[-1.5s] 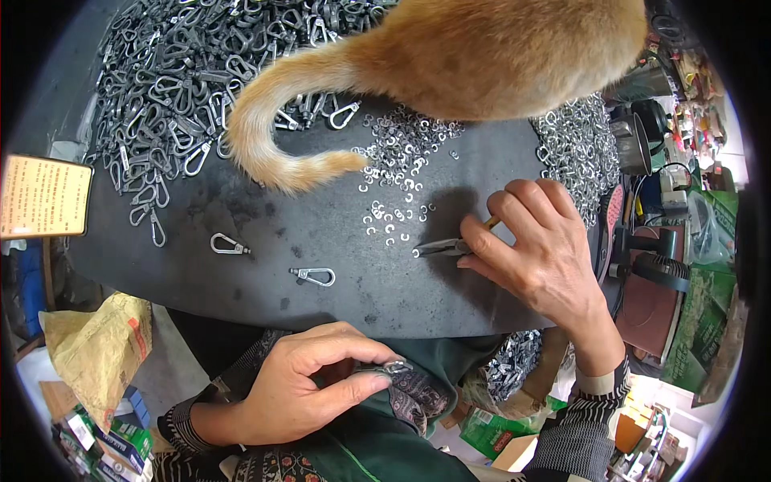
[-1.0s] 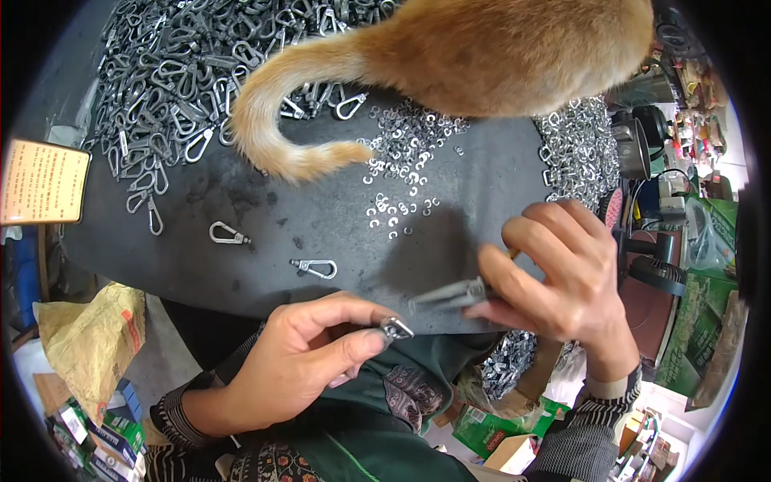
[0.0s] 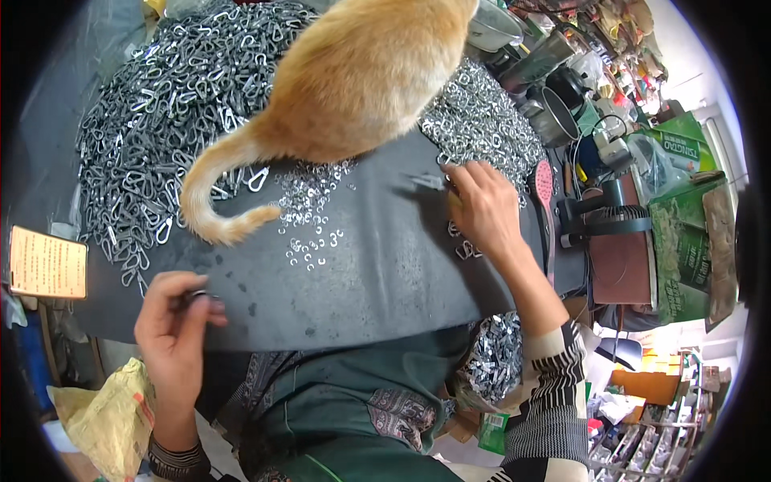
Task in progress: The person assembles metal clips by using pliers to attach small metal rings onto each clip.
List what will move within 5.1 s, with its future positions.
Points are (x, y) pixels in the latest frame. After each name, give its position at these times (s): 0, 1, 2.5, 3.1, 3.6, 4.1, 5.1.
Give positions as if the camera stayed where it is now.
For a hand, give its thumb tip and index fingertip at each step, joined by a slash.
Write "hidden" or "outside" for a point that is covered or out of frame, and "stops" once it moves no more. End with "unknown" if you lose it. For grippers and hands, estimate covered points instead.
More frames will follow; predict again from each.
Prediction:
yellow-handled needle-nose pliers: (441, 184) (374, 312) (378, 234) (403, 330) (447, 227) (460, 242) (375, 282)
metal snap clip: (196, 296) (216, 315) (320, 350) (342, 350) hidden hidden hidden
metal snap clip: hidden hidden hidden hidden (301, 380) (340, 349) (319, 350)
metal swivel D-ring: hidden (346, 326) (339, 345) (359, 346) hidden hidden hidden
left hand: (205, 300)/(201, 275) (217, 321)/(212, 305) (319, 358)/(331, 342) (341, 352)/(350, 341) (302, 386)/(307, 357) (340, 358)/(357, 336) (326, 361)/(336, 341)
right hand: (452, 191)/(450, 174) (356, 330)/(353, 316) (395, 242)/(396, 212) (411, 337)/(418, 306) (464, 232)/(465, 221) (466, 249)/(466, 234) (366, 308)/(383, 282)

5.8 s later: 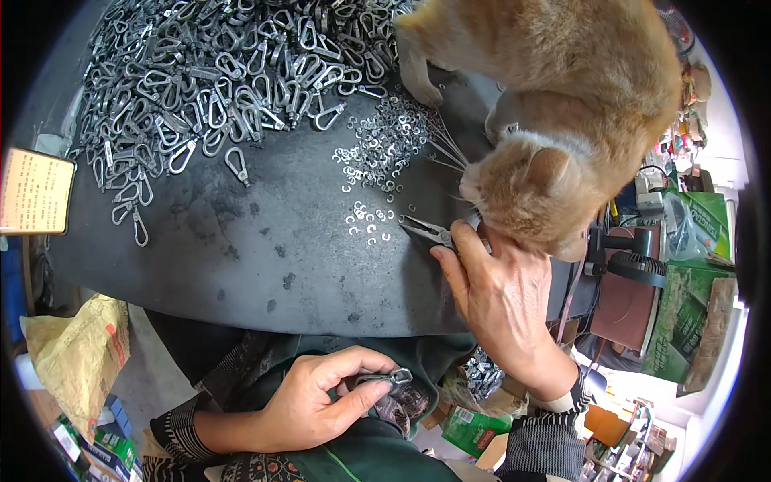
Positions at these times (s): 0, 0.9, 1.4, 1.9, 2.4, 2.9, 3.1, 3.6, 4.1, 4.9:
yellow-handled needle-nose pliers: (446, 237) (442, 369) (415, 397) (577, 258) (472, 407) (389, 292) (435, 356) (435, 375) (405, 398) (460, 390)
pink long-handled brush: (576, 275) (576, 275) (576, 275) (586, 236) (412, 400) (328, 273) (356, 340) (362, 362) (340, 390) (426, 377)
metal snap clip: (376, 378) (356, 379) (358, 400) hidden hidden hidden hidden hidden hidden hidden
metal swivel D-ring: (401, 376) (379, 379) (374, 401) hidden hidden hidden hidden hidden hidden hidden
left hand: (384, 387)/(391, 369) (356, 384)/(371, 372) (357, 403)/(367, 401) (335, 361)/(333, 333) (227, 164)/(241, 148) (226, 155)/(221, 128) (223, 143)/(218, 123) (148, 203)/(150, 168) (240, 313)/(289, 316) (295, 299)/(338, 297)
right hand: (445, 251)/(463, 235) (443, 380)/(462, 348) (418, 411)/(446, 392) (572, 261)/(581, 260) (469, 401)/(466, 384) (420, 312)/(401, 268) (456, 364)/(438, 330) (458, 379)/(432, 351) (427, 396)/(402, 372) (474, 393)/(463, 370)

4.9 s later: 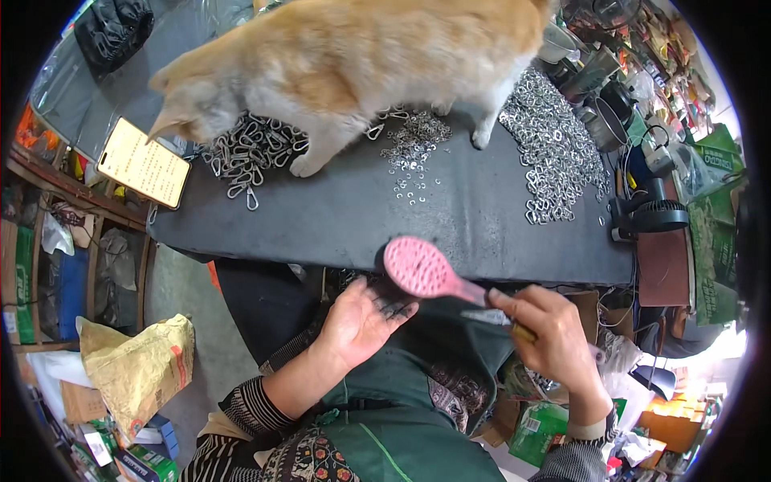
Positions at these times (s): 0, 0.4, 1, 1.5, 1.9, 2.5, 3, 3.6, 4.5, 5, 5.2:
yellow-handled needle-nose pliers: (501, 319) (452, 317) (609, 223) (585, 225) (524, 159) (545, 164) (472, 224) (465, 245) (465, 180) (477, 229) (482, 241)
pink long-handled brush: (463, 288) (422, 295) (615, 203) (605, 204) stops
handful of metal snap clips: hidden hidden hidden hidden hidden (394, 183) (401, 260) (403, 255) (388, 256) (405, 252) (410, 257)
metal swivel D-ring: hidden hidden hidden hidden hidden hidden (438, 240) (438, 244) (419, 250) (442, 248) (444, 256)
left hand: (362, 274)/(397, 274) (326, 260)/(354, 254) (420, 310)/(407, 302) (405, 115)/(422, 101) (387, 105)/(391, 100) (393, 181)/(404, 167) (423, 257)/(426, 251) (418, 252)/(424, 241) (408, 261)/(413, 255) (429, 250)/(433, 252) (433, 261)/(434, 263)
right hand: (516, 324)/(498, 296) (474, 317)/(457, 291) (606, 225)/(614, 218) (579, 226)/(585, 216) (524, 164)/(529, 156) (537, 170)/(541, 177) (441, 239)/(447, 243) (441, 247)/(448, 243) (480, 186)/(480, 163) (477, 241)/(483, 208) (482, 250)/(491, 218)

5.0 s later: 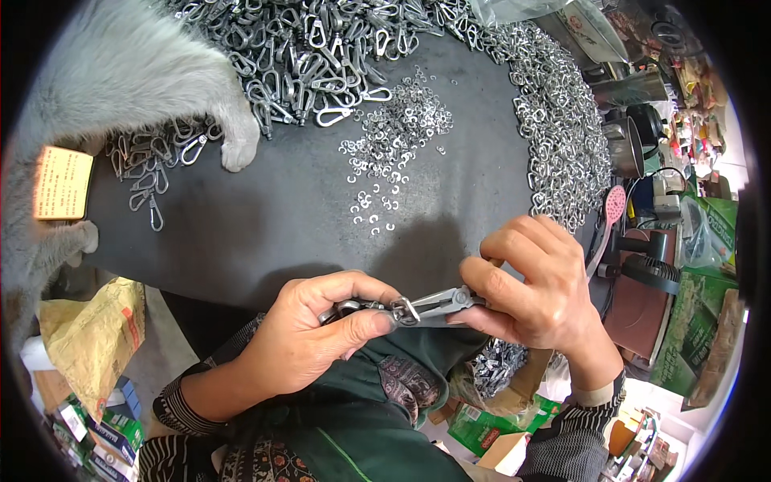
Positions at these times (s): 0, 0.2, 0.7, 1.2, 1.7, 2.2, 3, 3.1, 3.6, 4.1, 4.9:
yellow-handled needle-nose pliers: (459, 298) (461, 314) (534, 245) (510, 279) (441, 330) (430, 327) (423, 199) (423, 198) (425, 212) (445, 306) (535, 241)
handful of metal snap clips: (355, 310) (361, 318) (304, 321) (335, 345) (365, 337) (358, 329) (327, 326) (314, 315) (323, 296) (340, 320) (331, 353)
metal swivel D-ring: hidden hidden hidden (480, 271) (401, 327) (388, 323) (364, 326) (360, 313) (363, 294) (388, 322) hidden
left hand: (387, 317)/(393, 310) (391, 333)/(392, 328) (301, 307)/(310, 306) (339, 348)/(364, 329) (377, 343)/(395, 309) (385, 340)/(394, 306) (338, 326)/(355, 317) (332, 320)/(347, 309) (342, 305)/(354, 296) (370, 325)/(381, 316) (330, 360)/(347, 334)
right hand: (455, 311)/(476, 274) (458, 322)/(482, 289) (532, 252)/(542, 243) (481, 277)/(490, 269) (401, 332)/(410, 327) (389, 330)/(396, 325) (432, 220)/(446, 192) (431, 220)/(446, 191) (440, 231)/(457, 202) (449, 329)/(476, 282) (530, 245)/(540, 241)

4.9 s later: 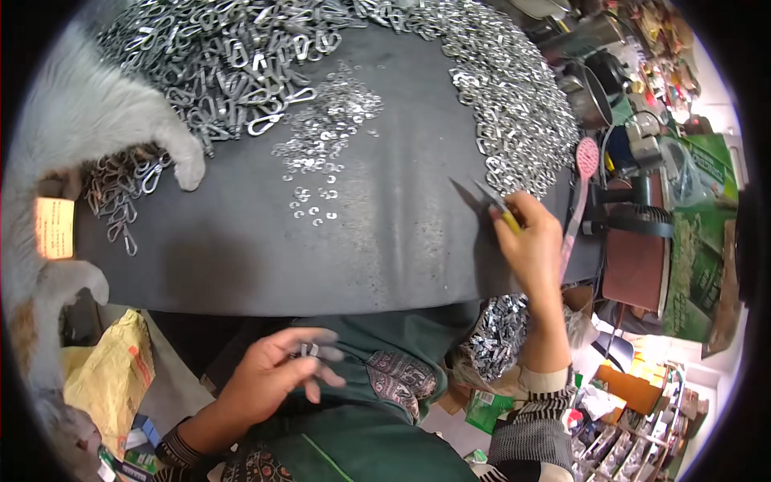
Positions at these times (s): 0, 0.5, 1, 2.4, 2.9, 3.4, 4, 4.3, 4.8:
yellow-handled needle-nose pliers: (501, 207) (445, 244) (463, 255) (368, 173) (387, 252) (409, 301) (504, 186) (479, 191) (508, 199)
handful of metal snap clips: (308, 352) (325, 311) (325, 299) (330, 346) (308, 295) (327, 317) (325, 334) (325, 339) (358, 357)
metal swivel D-ring: hidden (397, 256) (376, 267) (359, 339) (337, 288) (357, 317) hidden hidden hidden
left hand: (307, 359)/(323, 332) (319, 307)/(331, 296) (324, 299)/(345, 273) (342, 354)/(354, 336) (317, 302)/(329, 293) (340, 328)/(350, 317) (296, 318)/(304, 308) (326, 346)/(339, 334) (352, 357)/(378, 343)
right hand: (497, 212)/(507, 206) (397, 267)/(405, 258) (379, 282)/(396, 257) (387, 183)/(392, 158) (392, 262)/(401, 218) (412, 309)/(426, 273) (502, 193)/(511, 193) (481, 201)/(489, 190) (506, 211)/(513, 195)

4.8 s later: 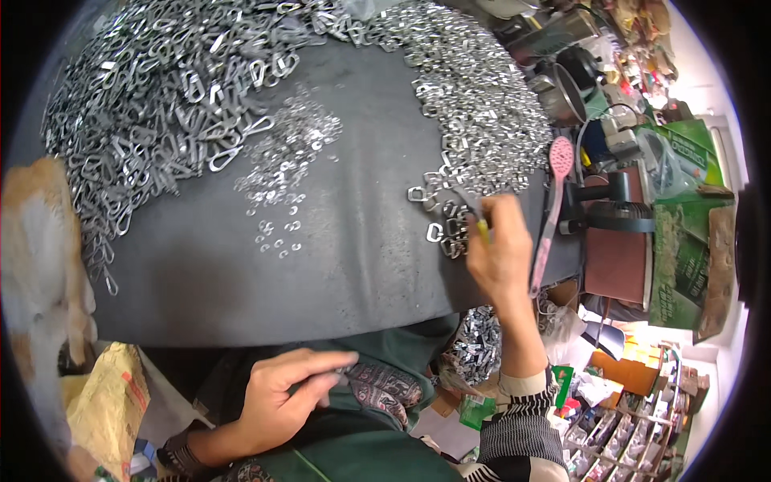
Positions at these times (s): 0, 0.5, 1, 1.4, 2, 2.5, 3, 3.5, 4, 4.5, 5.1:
yellow-handled needle-nose pliers: (476, 211) (377, 265) (338, 212) (327, 200) (337, 284) (374, 362) (430, 218) (370, 294) (356, 306) (347, 222) (351, 301)
handful of metal snap clips: (335, 377) (330, 330) (319, 370) (319, 374) (275, 330) (309, 379) hidden hidden hidden hidden hidden
handful of metal snap clips: hidden hidden hidden hidden hidden hidden (150, 188) (276, 328) (288, 339) (274, 346) (269, 339)
metal swivel D-ring: hidden (349, 312) (344, 363) (344, 368) (295, 322) (331, 374) hidden hidden hidden hidden hidden
metal swivel D-ring: hidden hidden hidden hidden hidden hidden hidden (329, 307) (319, 322) (305, 339) (299, 332)
left hand: (329, 377)/(353, 362) (329, 332)/(337, 299) (327, 373)/(340, 354) (331, 382)/(341, 360) (276, 338)/(292, 317) (221, 290)/(236, 253) (155, 213)/(148, 172) (283, 339)/(298, 304) (293, 345)/(306, 315) (284, 351)/(301, 338) (279, 343)/(296, 330)
right hand: (475, 223)/(481, 207) (355, 298)/(357, 305) (358, 219)/(349, 190) (345, 202)/(335, 178) (353, 296)/(350, 248) (376, 373)/(386, 342) (437, 228)/(438, 210) (332, 309)/(336, 299) (320, 324)/(323, 315) (363, 239)/(362, 209) (358, 318)/(363, 269)

